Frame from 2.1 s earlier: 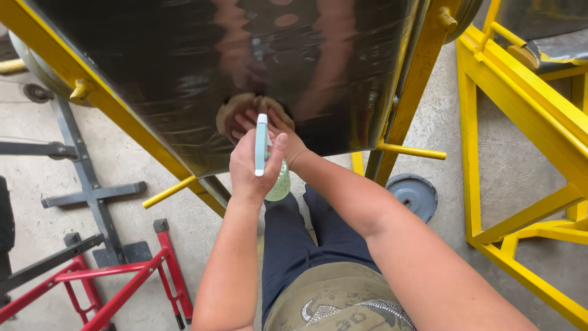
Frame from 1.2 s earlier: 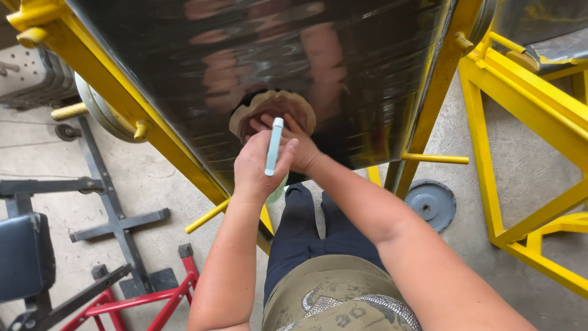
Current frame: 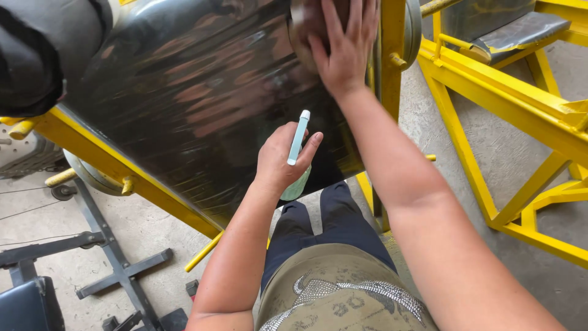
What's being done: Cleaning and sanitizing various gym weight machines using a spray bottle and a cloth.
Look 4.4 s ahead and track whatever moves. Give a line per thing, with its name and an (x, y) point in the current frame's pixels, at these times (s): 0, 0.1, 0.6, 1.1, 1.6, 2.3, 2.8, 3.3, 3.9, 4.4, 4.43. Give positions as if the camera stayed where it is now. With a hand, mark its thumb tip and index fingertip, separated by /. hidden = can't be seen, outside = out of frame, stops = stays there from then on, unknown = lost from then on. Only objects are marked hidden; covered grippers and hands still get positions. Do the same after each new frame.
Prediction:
green spray bottle: (297, 160) (308, 158) (345, 153) (356, 178) (363, 204) (355, 202) (349, 196) (362, 197) (428, 153) (399, 144) (397, 141)
purple-grey cleaning cloth: (322, 28) (346, 61) (345, 17) (368, 141) (392, 90) (370, 73) (367, 130) (377, 167) (432, 21) outside outside
left hand: (319, 137)/(303, 137) (330, 136)/(314, 136) (364, 127)/(347, 132) (376, 156)/(360, 158) (385, 186)/(368, 188) (377, 185)/(364, 183) (369, 176)/(356, 177) (382, 174)/(367, 176) (442, 128)/(429, 125) (413, 109)/(399, 109) (412, 106)/(398, 105)
right hand: (316, 34)/(331, 2) (330, 86)/(343, 58) (336, 28)/outside (365, 166)/(369, 145) (381, 112)/(403, 81) (369, 93)/(365, 70) (368, 149)/(369, 132) (375, 189)/(369, 171) (428, 49)/(431, 22) outside outside

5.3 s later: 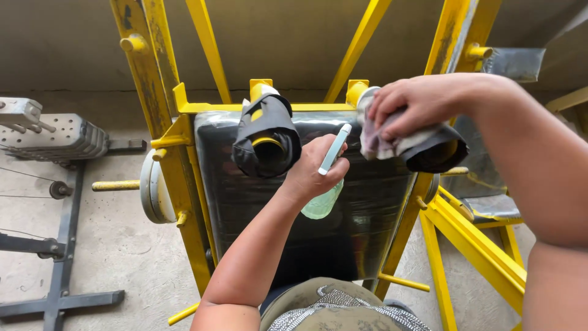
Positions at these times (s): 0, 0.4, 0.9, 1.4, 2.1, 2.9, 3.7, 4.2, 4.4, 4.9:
green spray bottle: (327, 177) (324, 171) (346, 176) (368, 189) (366, 188) (297, 190) (309, 197) (300, 191) (295, 191) (278, 188)
purple-grey cleaning cloth: (381, 131) (380, 142) (374, 74) (403, 95) (349, 102) (407, 113) (310, 68) (285, 114) (297, 94) (385, 107)
left hand: (342, 159)/(342, 149) (340, 152)/(337, 142) (352, 156)/(352, 145) (369, 165)/(369, 155) (376, 168)/(373, 157) (314, 173)/(314, 161) (319, 178)/(312, 164) (305, 171)/(298, 157) (300, 169)/(293, 157) (288, 167)/(285, 155)
right hand: (389, 138)/(380, 136) (386, 145)/(387, 147) (406, 88)/(380, 69) (416, 105)/(404, 82) (403, 93)/(378, 80) (421, 135)/(440, 105) (332, 69)/(309, 60) (287, 87)/(284, 91) (294, 86)/(298, 87) (425, 107)/(383, 110)

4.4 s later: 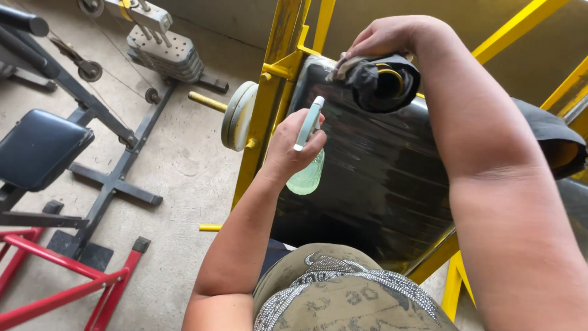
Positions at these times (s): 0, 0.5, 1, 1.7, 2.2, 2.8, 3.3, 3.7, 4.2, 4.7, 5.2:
green spray bottle: (307, 151) (294, 144) (278, 145) (268, 163) (269, 160) (251, 162) (250, 169) (248, 178) (262, 185) (269, 198) (270, 219)
purple-grey cleaning cloth: (347, 69) (417, 80) (347, 104) (331, 98) (313, 183) (311, 106) (319, 96) (291, 177) (336, 122) (308, 112) (406, 168)
left hand: (321, 132)/(319, 120) (310, 128)/(313, 117) (294, 130)/(298, 119) (283, 150)/(283, 141) (290, 143)/(288, 139) (270, 145)/(268, 142) (264, 154)/(264, 149) (262, 163)/(260, 157) (277, 170)/(275, 163) (282, 181)/(279, 174) (282, 204)/(279, 196)
right hand: (348, 59)/(351, 64) (453, 87)/(415, 82) (401, 112)/(383, 81) (309, 106)/(319, 79) (286, 202)/(281, 187) (279, 121)/(283, 107) (289, 117)/(295, 114) (268, 198)/(262, 189) (323, 141)/(324, 123) (286, 135)/(283, 112) (378, 174)/(392, 159)

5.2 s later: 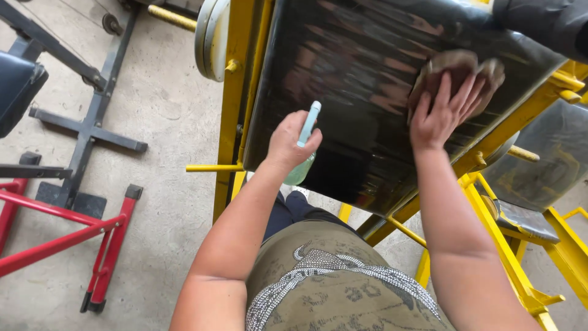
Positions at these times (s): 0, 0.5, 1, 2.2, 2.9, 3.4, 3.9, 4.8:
green spray bottle: (303, 147) (247, 165) (192, 163) (145, 155) (132, 139) (148, 136) (134, 141) (183, 133)
purple-grey cleaning cloth: (457, 83) (275, 65) (250, 109) (167, 127) (188, 113) (191, 101) (211, 161) (213, 159)
left hand: (317, 130)/(312, 121) (256, 150)/(250, 140) (202, 150)/(200, 140) (151, 143)/(147, 136) (140, 128)/(137, 119) (159, 128)/(159, 115) (148, 139)/(154, 127) (185, 141)/(188, 131)
right hand: (421, 94)/(441, 73) (258, 94)/(249, 77) (244, 128)/(240, 123) (179, 140)/(168, 120) (190, 127)/(192, 130) (186, 117)/(183, 112) (208, 170)/(203, 164) (213, 161)/(228, 159)

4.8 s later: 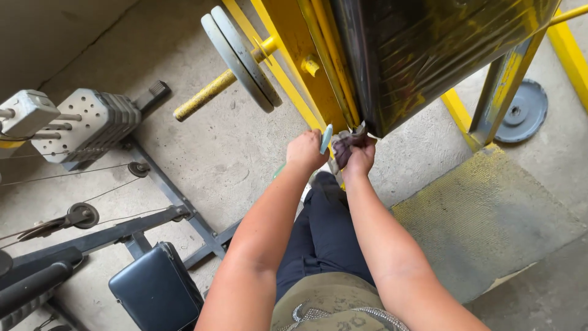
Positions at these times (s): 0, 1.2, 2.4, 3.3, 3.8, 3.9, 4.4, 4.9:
green spray bottle: (317, 147) (255, 118) (257, 67) (243, 110) (247, 100) (251, 102) (253, 114) (253, 112)
purple-grey cleaning cloth: (349, 145) (279, 25) outside (233, 15) (274, 61) (274, 53) (231, 25) (274, 65)
left hand: (326, 151)/(317, 142) (264, 104)/(256, 89) (264, 51)/(258, 39) (249, 95)/(242, 82) (253, 84)/(247, 70) (258, 89)/(250, 77) (258, 99)/(251, 87) (258, 99)/(252, 80)
right hand: (351, 146)/(361, 132) (284, 49)/(288, 19) (311, 6)/outside (233, 24)/(233, 0) (282, 93)/(273, 58) (285, 86)/(274, 49) (248, 42)/(241, 20) (281, 93)/(277, 59)

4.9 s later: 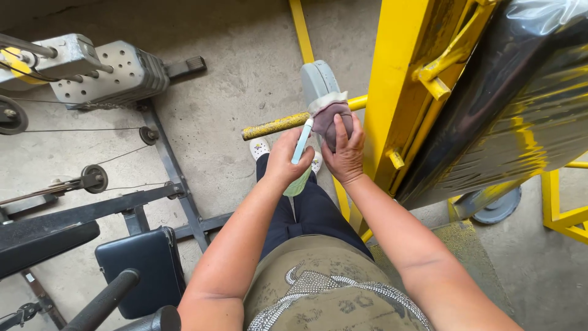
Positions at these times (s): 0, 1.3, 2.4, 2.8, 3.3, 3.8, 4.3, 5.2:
green spray bottle: (300, 159) (297, 164) (273, 173) (241, 186) (256, 184) (289, 167) (344, 150) (379, 94)
purple-grey cleaning cloth: (330, 118) (329, 109) (299, 146) (254, 134) (264, 132) (331, 136) (387, 119) outside
left hand: (309, 149)/(309, 129) (307, 155)/(306, 140) (281, 162)/(278, 152) (247, 174)/(243, 164) (263, 172)/(260, 159) (300, 157)/(300, 140) (361, 146)/(361, 130) (395, 80)/(393, 64)
right hand: (325, 142)/(338, 117) (325, 138)/(335, 111) (304, 172)/(305, 147) (253, 157)/(242, 139) (269, 153)/(257, 138) (352, 161)/(342, 139) (384, 136)/(393, 116) (477, 15)/outside

